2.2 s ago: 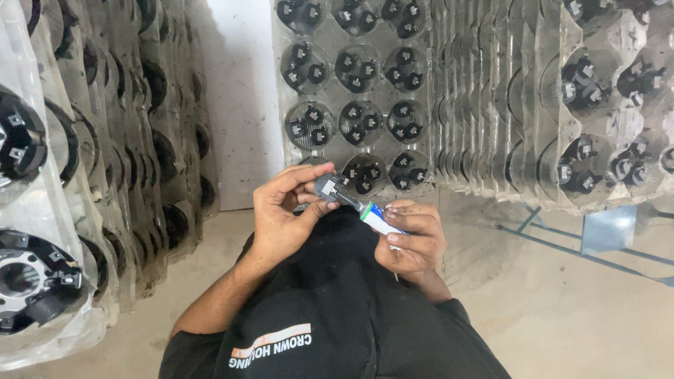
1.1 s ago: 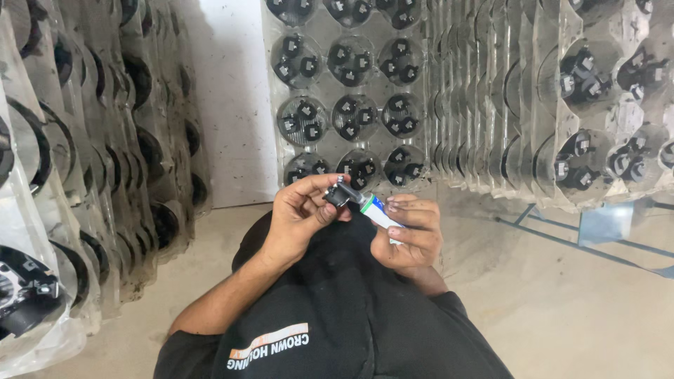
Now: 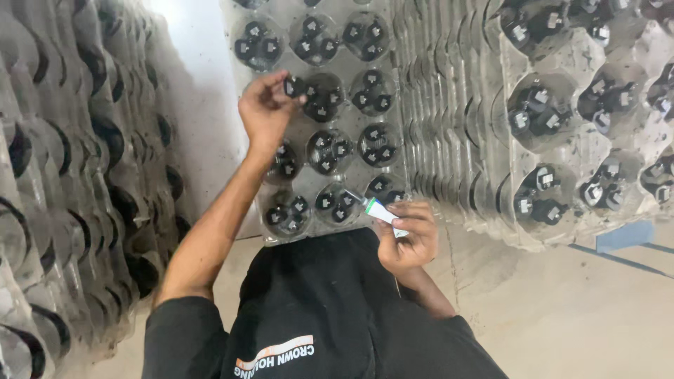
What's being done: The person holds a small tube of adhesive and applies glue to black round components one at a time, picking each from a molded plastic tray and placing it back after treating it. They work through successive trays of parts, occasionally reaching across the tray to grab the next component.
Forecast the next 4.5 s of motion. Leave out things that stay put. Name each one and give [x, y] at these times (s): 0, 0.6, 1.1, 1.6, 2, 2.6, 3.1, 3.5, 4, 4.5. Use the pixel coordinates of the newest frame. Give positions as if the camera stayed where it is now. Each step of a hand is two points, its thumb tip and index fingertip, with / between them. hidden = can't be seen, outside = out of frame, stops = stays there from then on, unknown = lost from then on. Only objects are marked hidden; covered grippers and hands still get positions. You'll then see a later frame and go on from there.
white and blue adhesive tube: [383, 215] [372, 200] [365, 198] [367, 200] [373, 194] [386, 213] [364, 246] [358, 250] [356, 249] [358, 240]
small black coil: [295, 86] outside outside outside outside outside hidden hidden hidden hidden
small black coil: hidden hidden hidden hidden [341, 17] [315, 187] [310, 213] [310, 215] [308, 212] [315, 209]
left hand: [297, 98]/[286, 72] [354, 6]/outside unknown
right hand: [382, 214]/[400, 220] [372, 203]/[383, 199] [370, 205]/[378, 196] [375, 209]/[378, 199] [372, 202]/[387, 196] [381, 215]/[408, 220] [366, 242]/[382, 259] [366, 251]/[372, 265] [361, 254]/[369, 262] [363, 242]/[374, 253]

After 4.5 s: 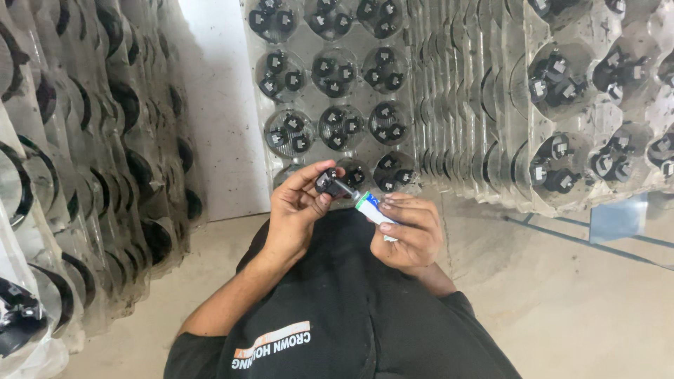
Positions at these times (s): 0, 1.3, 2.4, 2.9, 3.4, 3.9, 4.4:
white and blue adhesive tube: [373, 211] [392, 207] [374, 195] [369, 205] [370, 198] [389, 220] [483, 267]
right hand: [377, 214]/[390, 222] [389, 209]/[409, 217] [378, 200]/[387, 200] [380, 216]/[379, 207] [373, 205]/[381, 200] [388, 224]/[399, 225] [477, 267]/[492, 276]

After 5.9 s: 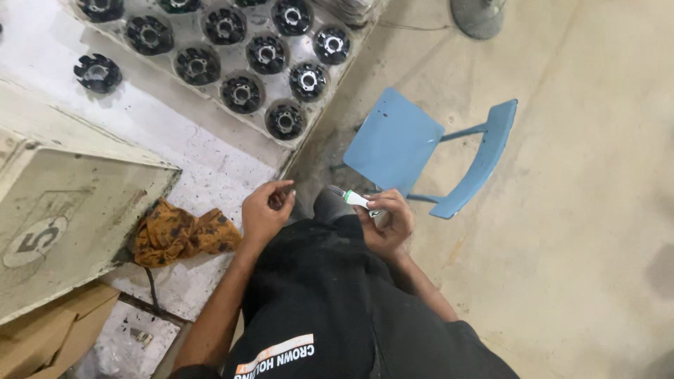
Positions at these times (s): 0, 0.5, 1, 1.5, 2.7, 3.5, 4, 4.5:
white and blue adhesive tube: [358, 200] [307, 112] [353, 25] [377, 12] [382, 65] [383, 62] stops
black round stator: hidden outside outside outside [348, 52] [345, 56] [339, 63] [343, 67]
left hand: [292, 195]/[290, 182] [261, 151]/[252, 141] [273, 41]/[255, 42] [297, 16]/[277, 20] [345, 69]/[337, 52] [337, 66]/[335, 52] [320, 87]/[318, 65] [321, 86]/[321, 63]
right hand: [357, 206]/[372, 203] [313, 116]/[321, 106] [358, 29]/[365, 11] [377, 16]/outside [383, 69]/[396, 58] [389, 63]/[395, 59] [386, 63]/[397, 52] [384, 58]/[399, 51]

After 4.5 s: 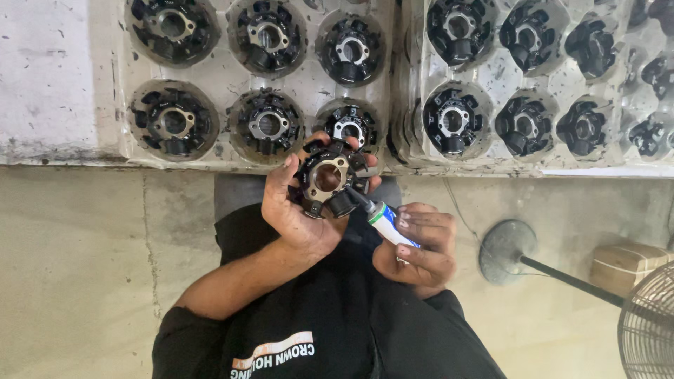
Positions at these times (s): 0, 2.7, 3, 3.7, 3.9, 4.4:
white and blue adhesive tube: [388, 226] [375, 211] [372, 212] [375, 222] [383, 232] [383, 234]
black round stator: [329, 178] outside stops
black round stator: hidden hidden hidden [266, 160] [305, 173] [334, 176]
left hand: [287, 157]/[325, 137] outside unknown
right hand: [388, 225]/[407, 245] [372, 215]/[391, 222] [368, 213]/[390, 221] [368, 227]/[397, 235] [375, 232]/[407, 243] [374, 234]/[408, 248]

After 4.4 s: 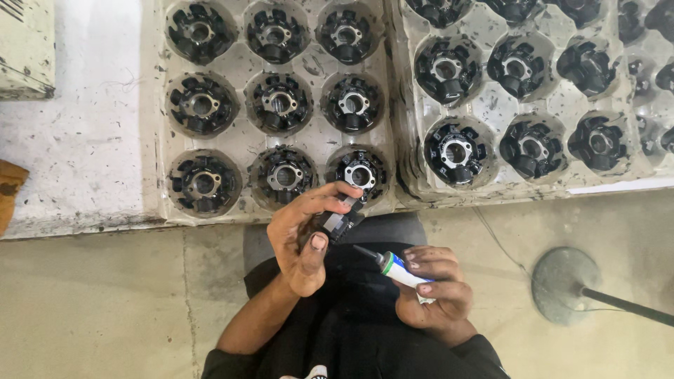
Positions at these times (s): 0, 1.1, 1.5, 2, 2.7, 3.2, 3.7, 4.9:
white and blue adhesive tube: [402, 273] [391, 267] [390, 269] [393, 276] [402, 274] [401, 278] [403, 279] [448, 286]
black round stator: [337, 219] [344, 214] [347, 215] [346, 219] [336, 226] [340, 231] [343, 232] hidden
left hand: [322, 236]/[342, 205] [332, 227]/[349, 200] [335, 227]/[353, 203] [333, 231]/[352, 206] [296, 214]/[329, 190] [305, 215]/[338, 196] [310, 214]/[344, 199] unknown
right hand: [393, 273]/[428, 285] [395, 273]/[408, 284] [386, 286]/[404, 288] [386, 292]/[405, 296] [400, 281]/[422, 293] [392, 288]/[415, 298] [399, 292]/[419, 297] [451, 300]/[472, 304]

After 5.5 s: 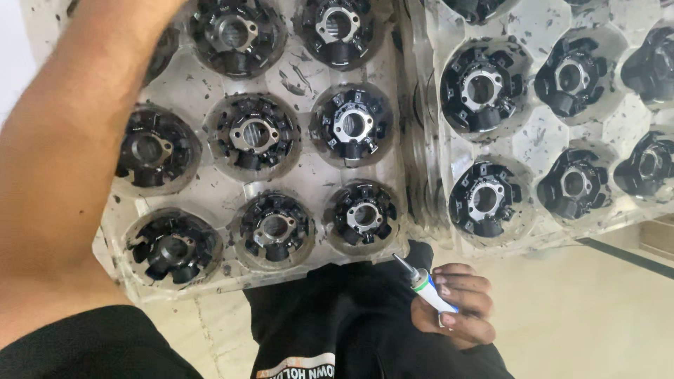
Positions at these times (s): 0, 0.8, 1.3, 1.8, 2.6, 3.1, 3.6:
white and blue adhesive tube: [432, 295] [414, 296] [399, 309] [398, 309] [415, 320] [411, 316] [406, 320]
black round stator: hidden [281, 281] [342, 300] [350, 301] [336, 284] stops
right hand: [434, 298]/[456, 311] [406, 295]/[446, 306] [396, 314]/[419, 334] [389, 325]/[410, 338] [404, 327]/[432, 342] [400, 328]/[425, 342] [395, 332]/[426, 346]

